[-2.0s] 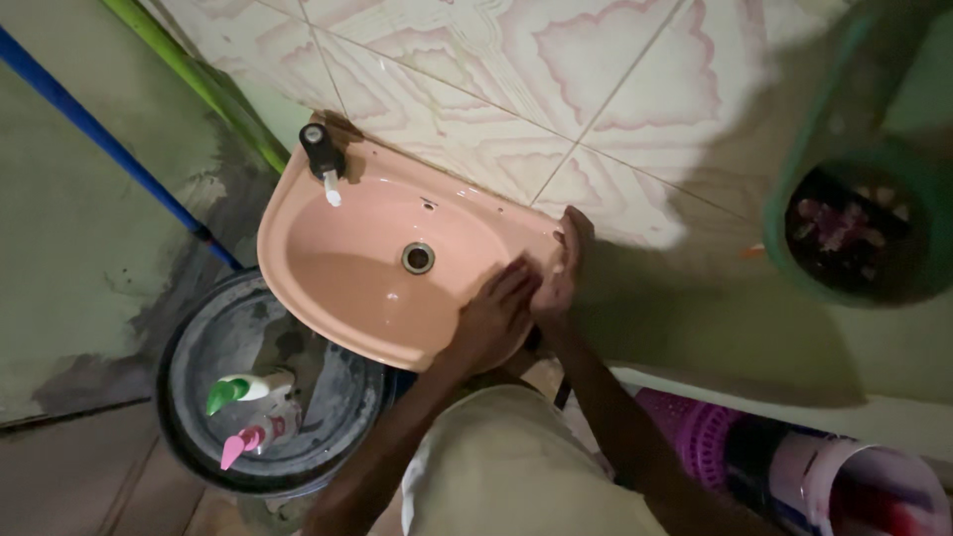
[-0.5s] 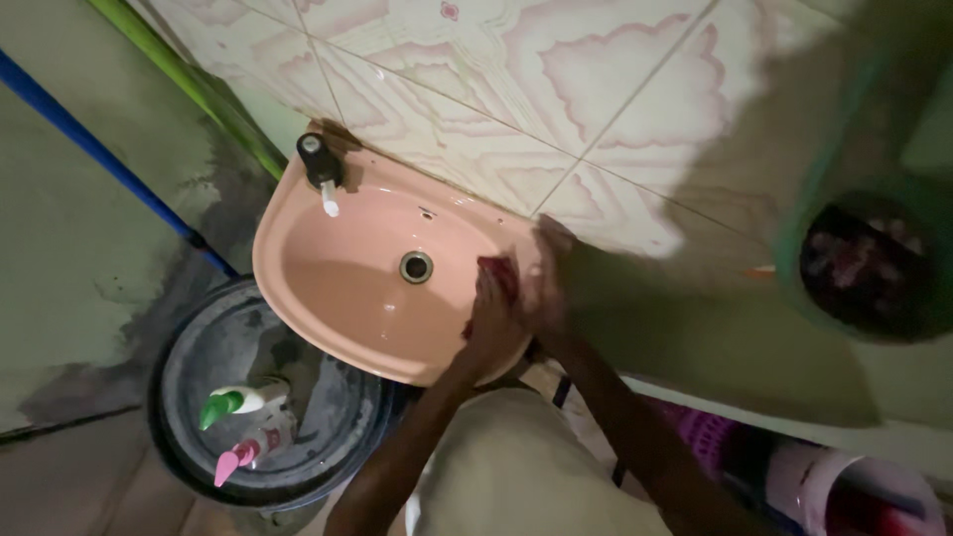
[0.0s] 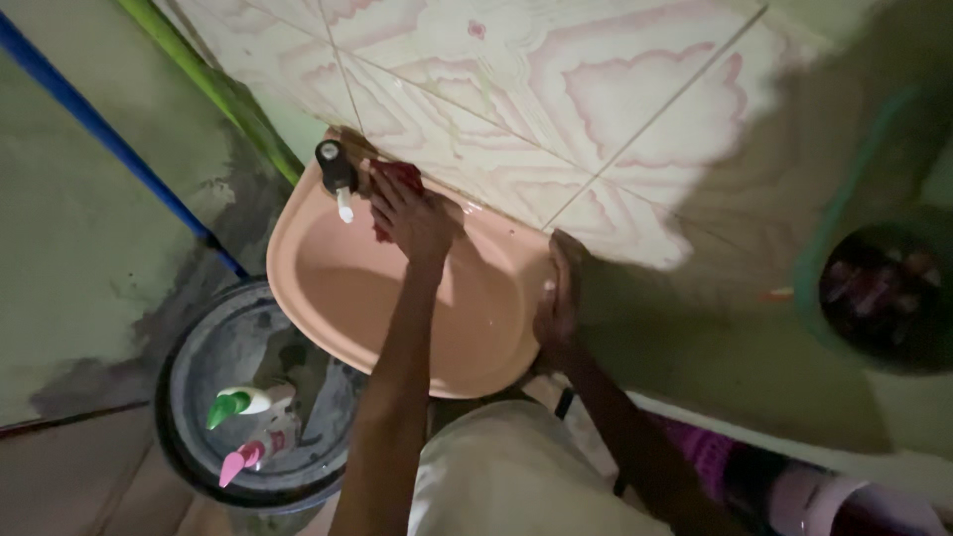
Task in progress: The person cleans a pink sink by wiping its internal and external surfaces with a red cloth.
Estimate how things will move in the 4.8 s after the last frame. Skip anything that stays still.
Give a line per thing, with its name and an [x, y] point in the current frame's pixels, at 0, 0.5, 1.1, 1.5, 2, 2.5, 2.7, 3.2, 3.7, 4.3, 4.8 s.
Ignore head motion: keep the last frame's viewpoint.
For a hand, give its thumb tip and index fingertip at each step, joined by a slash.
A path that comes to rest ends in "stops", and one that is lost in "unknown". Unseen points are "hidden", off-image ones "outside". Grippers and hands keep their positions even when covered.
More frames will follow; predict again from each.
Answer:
red cloth: [395, 191] [507, 312] [365, 347] [344, 302] [472, 354] [387, 222] [388, 221] [401, 230] [482, 245] [319, 240] [467, 380]
left hand: [439, 201]/[390, 177] [510, 312]/[510, 281] [304, 302]/[299, 282] [298, 303]/[288, 280] [327, 304]/[317, 283] [324, 270]/[317, 263] [314, 228]/[301, 232] [311, 227]/[300, 237] [298, 224]/[286, 230] [289, 212]/[306, 205] [276, 216]/[295, 218]
right hand: [553, 283]/[555, 245] [501, 316]/[505, 270] [374, 354]/[370, 333] [336, 304]/[334, 298] [473, 371]/[467, 359] [393, 236]/[384, 217] [385, 253]/[374, 232] [412, 250]/[398, 232] [444, 279]/[429, 261] [323, 264]/[326, 257] [389, 349]/[377, 328]

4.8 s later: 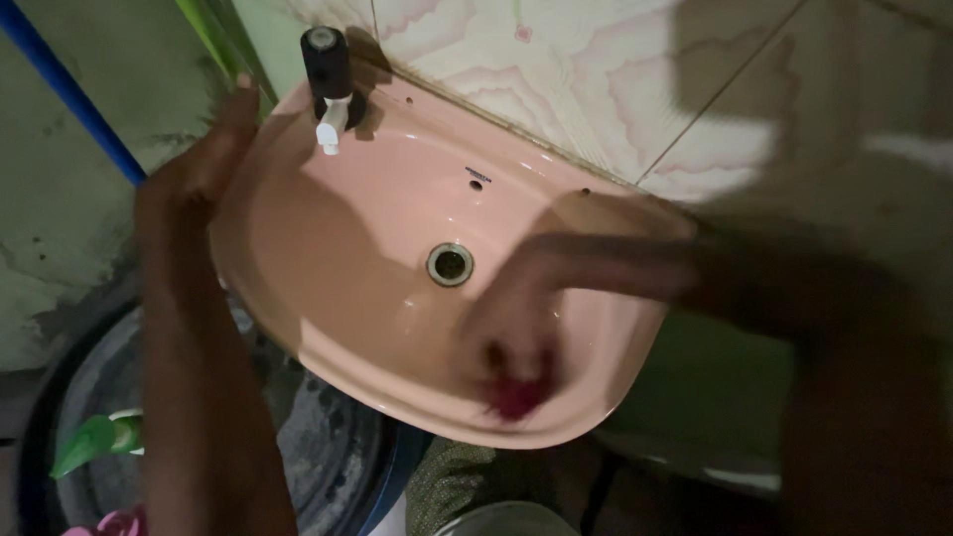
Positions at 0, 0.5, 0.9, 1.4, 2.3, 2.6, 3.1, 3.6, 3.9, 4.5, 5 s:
red cloth: [517, 386] [388, 125] [551, 266] [363, 293] [282, 161] [347, 300] [298, 143] [297, 80] [239, 220] [316, 286] [267, 184]
left hand: [230, 70]/[271, 113] [263, 86]/[258, 97] [264, 100]/[273, 114] [313, 152]/[301, 138] [299, 175]/[282, 186] [374, 331]/[305, 298] [292, 186]/[278, 124] [308, 87]/[308, 66] [311, 274]/[242, 213] [197, 209]/[201, 191] [164, 168]/[186, 164]
right hand: [396, 325]/[380, 296] [409, 164]/[380, 128] [542, 284]/[545, 277] [362, 281]/[367, 276] [506, 329]/[496, 281] [547, 326]/[538, 278] [551, 319]/[552, 259] [534, 330]/[533, 261] [529, 337]/[525, 268] [304, 357]/[316, 310] [259, 266]/[270, 218]

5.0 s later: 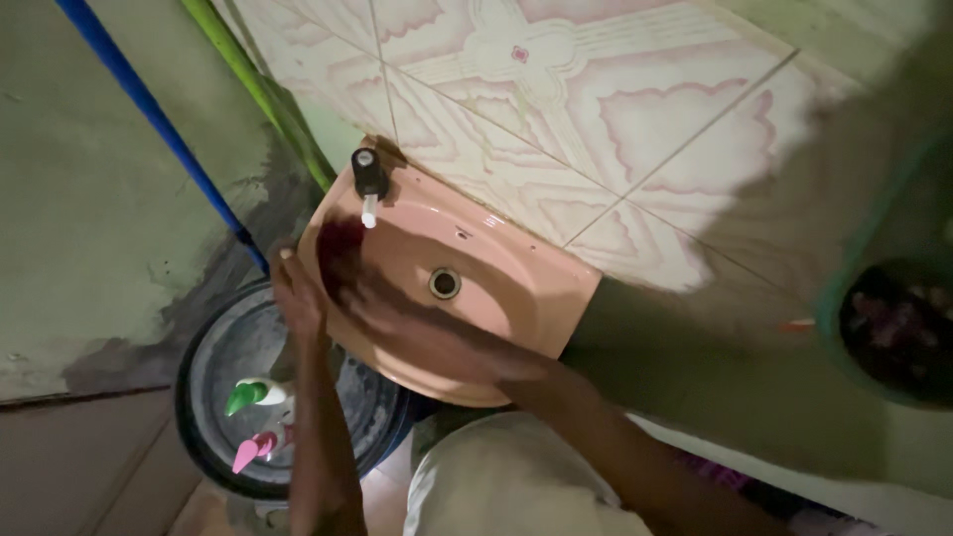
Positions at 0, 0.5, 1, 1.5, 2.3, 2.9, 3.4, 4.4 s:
red cloth: [341, 250] [490, 290] [383, 216] [494, 346] [328, 208] [460, 334] [371, 236] [508, 253]
left hand: [289, 250]/[293, 240] [308, 248]/[297, 235] [311, 247]/[298, 235] [311, 246]/[303, 234] [348, 254]/[335, 210] [506, 371]/[494, 333] [403, 283]/[388, 230] [537, 291]/[539, 252]
right hand: [340, 301]/[342, 269] [499, 300]/[487, 268] [399, 215]/[380, 185] [500, 368]/[497, 353] [440, 300]/[431, 278] [470, 305]/[463, 273] [494, 300]/[496, 267] [540, 300]/[558, 264]

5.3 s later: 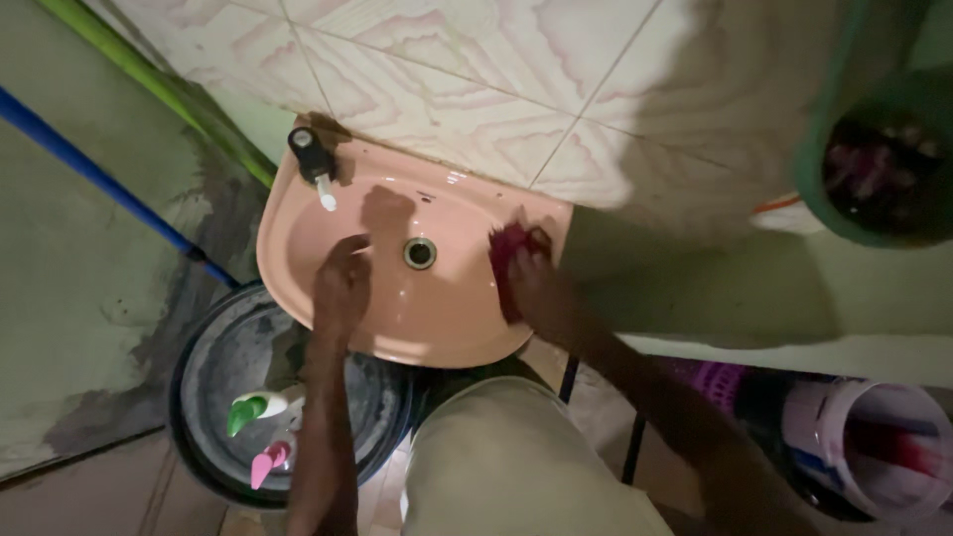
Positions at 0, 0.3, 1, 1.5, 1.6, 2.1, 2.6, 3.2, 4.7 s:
red cloth: [515, 261] [390, 331] [385, 261] [474, 316] [458, 329] [289, 205] [303, 317] [448, 200] [339, 191]
left hand: [366, 259]/[370, 241] [328, 265]/[327, 250] [294, 272]/[290, 259] [293, 275]/[290, 260] [287, 275]/[284, 262] [270, 286]/[255, 265] [182, 264]/[182, 252] [283, 242]/[265, 219] [265, 241]/[259, 228]
right hand: [514, 294]/[510, 272] [396, 327]/[381, 319] [401, 287]/[397, 282] [475, 337]/[471, 325] [469, 344]/[457, 331] [265, 255]/[269, 220] [318, 365]/[300, 347] [469, 225]/[460, 196] [336, 196]/[330, 195]

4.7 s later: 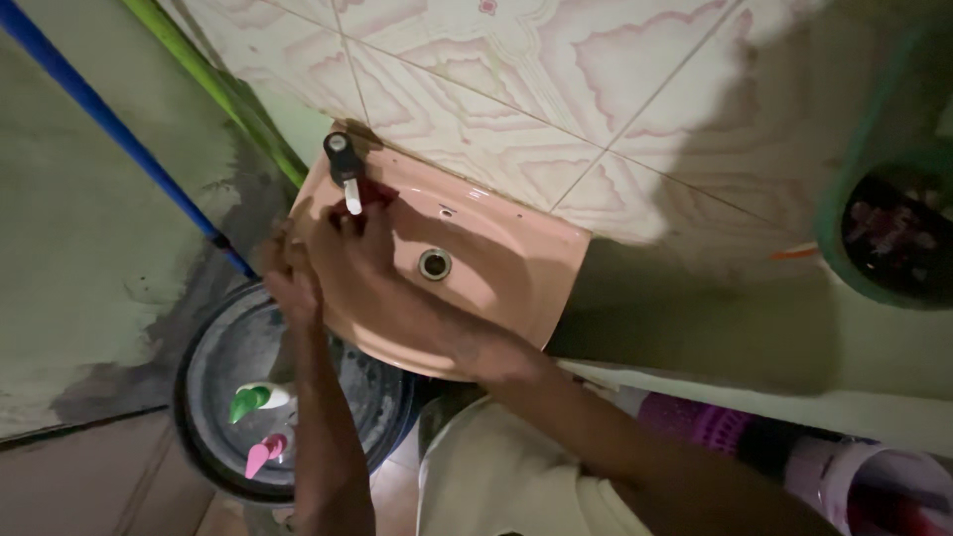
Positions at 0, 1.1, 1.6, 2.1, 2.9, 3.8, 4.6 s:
red cloth: [365, 201] [319, 116] [307, 290] [320, 298] [388, 346] [321, 229] [425, 340]
left hand: [293, 244]/[287, 231] [317, 118]/[317, 112] [315, 281]/[286, 270] [348, 313]/[303, 281] [419, 362]/[375, 331] [276, 247]/[263, 244] [242, 261]/[247, 248]
right hand: [362, 206]/[356, 204] [432, 286]/[426, 253] [478, 228]/[469, 203] [496, 222]/[485, 199] [431, 340]/[412, 297] [323, 253]/[335, 218] [462, 371]/[437, 353]

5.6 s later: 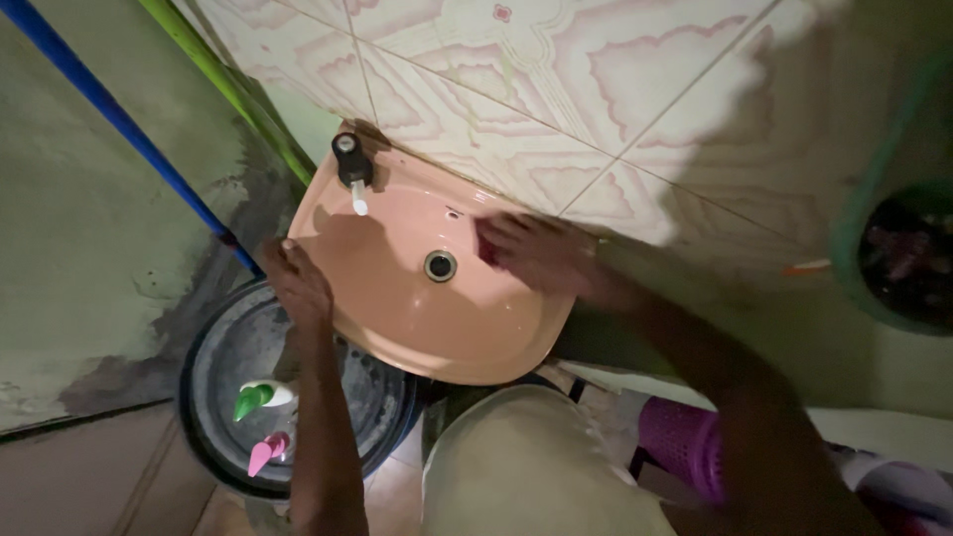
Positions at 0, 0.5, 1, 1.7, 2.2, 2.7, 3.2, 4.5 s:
red cloth: [493, 240] [373, 252] [331, 260] [448, 195] [475, 218] [451, 311] [356, 260] [441, 361]
right hand: [508, 271]/[487, 254] [355, 284]/[358, 246] [360, 305]/[341, 273] [466, 233]/[439, 208] [494, 255]/[466, 234] [466, 350]/[456, 315] [379, 303]/[362, 277] [466, 368]/[453, 365]

